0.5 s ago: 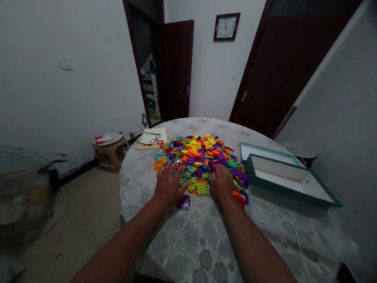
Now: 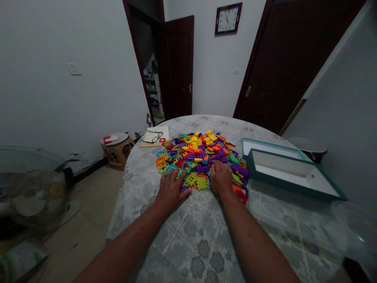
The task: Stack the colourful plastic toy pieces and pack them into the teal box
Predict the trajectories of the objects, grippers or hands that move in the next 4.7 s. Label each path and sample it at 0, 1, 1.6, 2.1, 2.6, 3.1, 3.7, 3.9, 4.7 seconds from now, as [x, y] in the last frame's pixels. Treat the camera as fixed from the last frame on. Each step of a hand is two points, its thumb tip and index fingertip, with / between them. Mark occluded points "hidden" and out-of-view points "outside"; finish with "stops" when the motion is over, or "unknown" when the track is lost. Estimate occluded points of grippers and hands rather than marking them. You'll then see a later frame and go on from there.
left hand: [188, 189]/[185, 173] [189, 186]/[188, 169] [191, 167]/[189, 160] [186, 169]/[188, 166] [180, 169]/[177, 157] [185, 177]/[180, 164] [186, 179]/[182, 163] [185, 187]/[182, 166] [187, 180]/[185, 163]
right hand: [214, 166]/[212, 163] [203, 172]/[200, 164] [207, 168]/[206, 162] [212, 169]/[209, 159] [212, 179]/[213, 167] [197, 195]/[200, 178] [192, 164]/[194, 157] [200, 160]/[200, 153] [201, 177]/[199, 165]

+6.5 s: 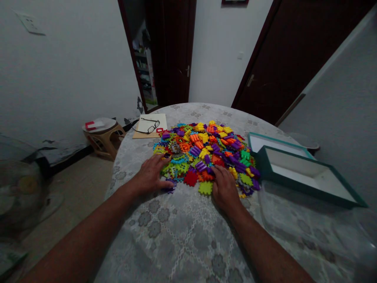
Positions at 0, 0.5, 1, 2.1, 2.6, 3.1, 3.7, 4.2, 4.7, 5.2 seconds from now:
stack of blue, red and orange toy pieces: hidden hidden hidden hidden hidden [193, 175] [196, 178] [198, 180] [197, 180] [201, 186]
left hand: [172, 182]/[169, 160] [190, 179]/[185, 160] [194, 172]/[189, 157] [186, 187]/[185, 172] [186, 176]/[188, 171] [182, 168]/[185, 165] [192, 183]/[198, 183] [191, 185]/[199, 181] [191, 181]/[197, 179] [195, 186]/[201, 181]
right hand: [216, 181]/[210, 166] [205, 189]/[207, 173] [203, 182]/[206, 167] [204, 173]/[204, 160] [209, 168]/[207, 159] [203, 177]/[198, 167] [216, 178]/[213, 176] [209, 181]/[207, 176] [209, 177]/[208, 177] [207, 188]/[204, 191]

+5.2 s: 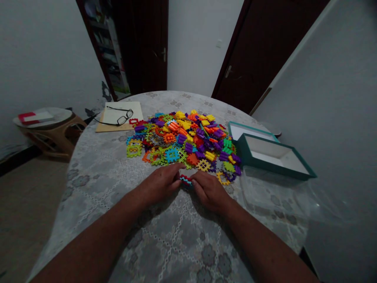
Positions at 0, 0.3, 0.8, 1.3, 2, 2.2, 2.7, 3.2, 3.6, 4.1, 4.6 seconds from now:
left hand: [180, 182]/[185, 175] [180, 182]/[182, 183] [182, 185]/[188, 179] [182, 183]/[186, 179] [181, 184]/[181, 184] [181, 184]/[182, 184] [180, 185]/[185, 180] [182, 185]/[186, 183] [182, 186]/[182, 184] [181, 185]/[183, 183] [182, 184]/[188, 178]
right hand: [192, 182]/[189, 185] [205, 168]/[202, 166] [207, 168]/[206, 164] [191, 179]/[192, 189] [195, 174]/[189, 170] [197, 172]/[190, 163] [198, 181]/[193, 180] [201, 178]/[193, 175] [197, 170]/[193, 163] [198, 169]/[194, 168] [194, 176]/[189, 177]

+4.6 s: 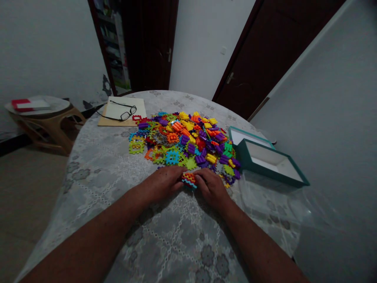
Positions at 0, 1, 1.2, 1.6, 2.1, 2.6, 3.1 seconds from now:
left hand: [183, 184]/[189, 179] [181, 186]/[182, 183] [182, 186]/[184, 182] [184, 185]/[189, 180] [185, 185]/[189, 180] [184, 184]/[193, 175] [184, 182]/[190, 177]
right hand: [196, 177]/[191, 177] [199, 174]/[196, 175] [202, 172]/[200, 174] [200, 172]/[198, 176] [200, 175]/[194, 178] [192, 185]/[190, 173] [191, 184]/[192, 180]

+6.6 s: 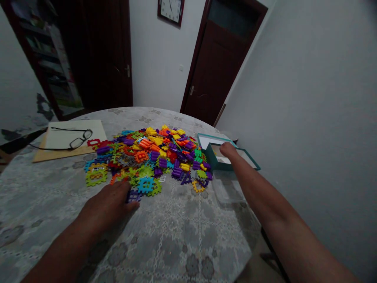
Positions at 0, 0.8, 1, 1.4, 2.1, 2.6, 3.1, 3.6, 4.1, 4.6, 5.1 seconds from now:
stack of purple, blue and green toy pieces: [134, 196] [135, 197] [136, 197] [135, 197] [148, 200] [148, 200] [148, 198] stops
left hand: [135, 199]/[130, 194] [136, 206]/[137, 191] [136, 208]/[134, 196] [136, 208]/[134, 195] [141, 207]/[143, 203] [143, 207]/[144, 202] [139, 207]/[146, 198] [140, 206]/[150, 192] [142, 205]/[149, 195] [141, 203]/[145, 197] [141, 203]/[144, 198]
right hand: [218, 144]/[218, 144] [152, 192]/[153, 180] [161, 185]/[161, 182] [166, 179]/[166, 179] [160, 191]/[155, 193] [163, 186]/[165, 185] [156, 193]/[149, 193] [154, 194]/[147, 195] [159, 187]/[153, 187] [153, 185]/[155, 182] [155, 187]/[154, 181]

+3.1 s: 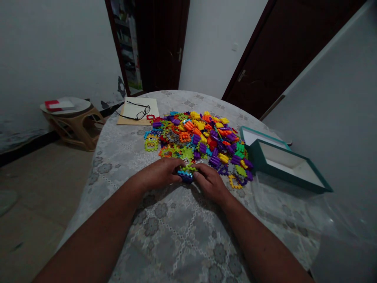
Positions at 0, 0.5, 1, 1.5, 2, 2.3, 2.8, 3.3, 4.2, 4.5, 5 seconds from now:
right hand: [194, 173]/[188, 171] [193, 173]/[186, 171] [197, 168]/[191, 166] [190, 165]/[192, 162] [191, 167]/[191, 161] [193, 166]/[192, 163] [198, 170]/[196, 169] [195, 172]/[190, 172] [192, 162]/[187, 160] [197, 158]/[192, 157] [196, 164]/[191, 163]

